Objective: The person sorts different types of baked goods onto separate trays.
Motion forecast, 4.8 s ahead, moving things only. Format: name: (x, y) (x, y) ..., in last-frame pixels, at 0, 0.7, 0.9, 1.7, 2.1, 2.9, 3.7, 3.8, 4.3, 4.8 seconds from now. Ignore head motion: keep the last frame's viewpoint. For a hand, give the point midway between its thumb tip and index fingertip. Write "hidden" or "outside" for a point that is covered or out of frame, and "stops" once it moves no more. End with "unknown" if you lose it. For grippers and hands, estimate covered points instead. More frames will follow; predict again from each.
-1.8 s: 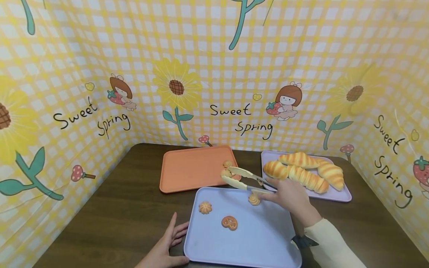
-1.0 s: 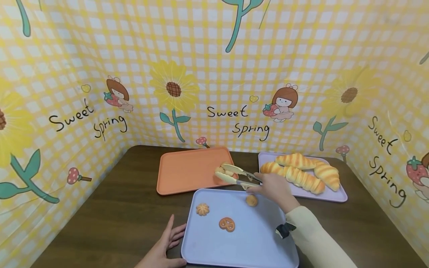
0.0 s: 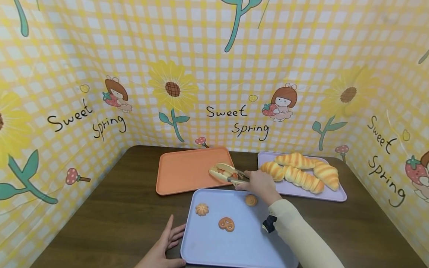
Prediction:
cream-tipped metal tongs: (230, 175) (231, 175) (232, 175) (251, 190) (257, 198) (272, 209) stops
right hand: (233, 179) (233, 180) (235, 180) (253, 195) (260, 203) (279, 217) (279, 218) (279, 218) (279, 217) (277, 215)

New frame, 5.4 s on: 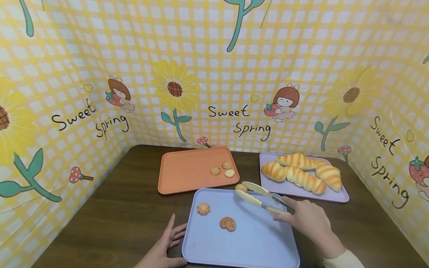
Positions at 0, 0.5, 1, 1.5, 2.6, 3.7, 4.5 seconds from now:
cream-tipped metal tongs: (263, 199) (257, 189) (250, 184) (244, 183) (228, 174) (228, 166) (229, 166)
small swirled golden cookie: (241, 188) (234, 181) (229, 178) (225, 178) (214, 169) (215, 161) (215, 161)
right hand: (269, 207) (261, 197) (254, 190) (246, 189) (232, 179) (230, 170) (231, 170)

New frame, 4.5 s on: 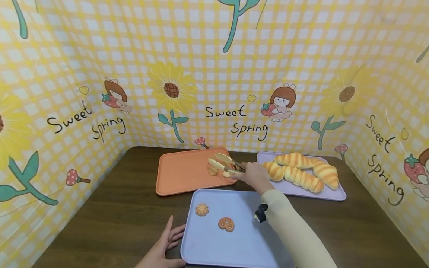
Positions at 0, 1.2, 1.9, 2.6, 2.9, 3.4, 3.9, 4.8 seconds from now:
cream-tipped metal tongs: (227, 166) (246, 196) (253, 223) (254, 229) (255, 229) (255, 229) (255, 228) (249, 212)
brown pretzel-shaped cookie: (226, 224) (226, 224) (226, 224) (226, 224) (226, 225) (226, 225) (226, 223) (221, 206)
right hand: (229, 170) (250, 201) (259, 226) (261, 234) (260, 234) (261, 234) (261, 233) (256, 217)

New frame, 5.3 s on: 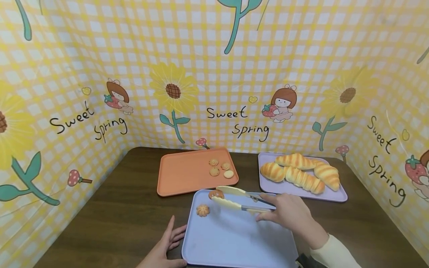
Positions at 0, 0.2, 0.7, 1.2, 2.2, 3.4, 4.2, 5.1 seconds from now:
cream-tipped metal tongs: (243, 200) (241, 197) (236, 186) (231, 180) (223, 170) (216, 170) (215, 170) (223, 182)
brown pretzel-shaped cookie: (217, 195) (214, 191) (211, 182) (208, 175) (204, 166) (201, 166) stops
right hand: (250, 206) (247, 202) (243, 193) (237, 186) (227, 175) (217, 175) (217, 176) (226, 186)

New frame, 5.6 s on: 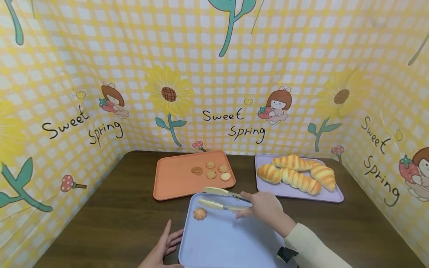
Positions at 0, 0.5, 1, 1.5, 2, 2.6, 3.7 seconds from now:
cream-tipped metal tongs: (226, 201) (225, 214) (225, 216) (225, 216) (225, 216) (224, 209) (217, 190)
flower-shaped cookie: (200, 214) (200, 214) (200, 214) (199, 214) (198, 214) (198, 206) (195, 187)
right hand: (231, 204) (232, 217) (231, 220) (231, 220) (230, 220) (231, 213) (222, 196)

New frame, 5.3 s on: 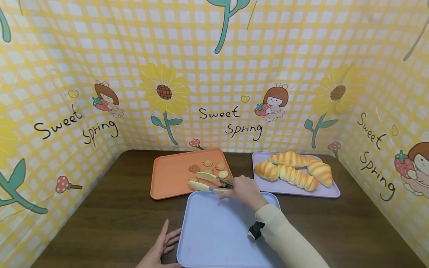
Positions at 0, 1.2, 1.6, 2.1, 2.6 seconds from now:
cream-tipped metal tongs: (212, 183) (240, 185) (262, 183) (288, 188) hidden
right hand: (215, 188) (246, 192) (266, 193) (291, 201) unknown

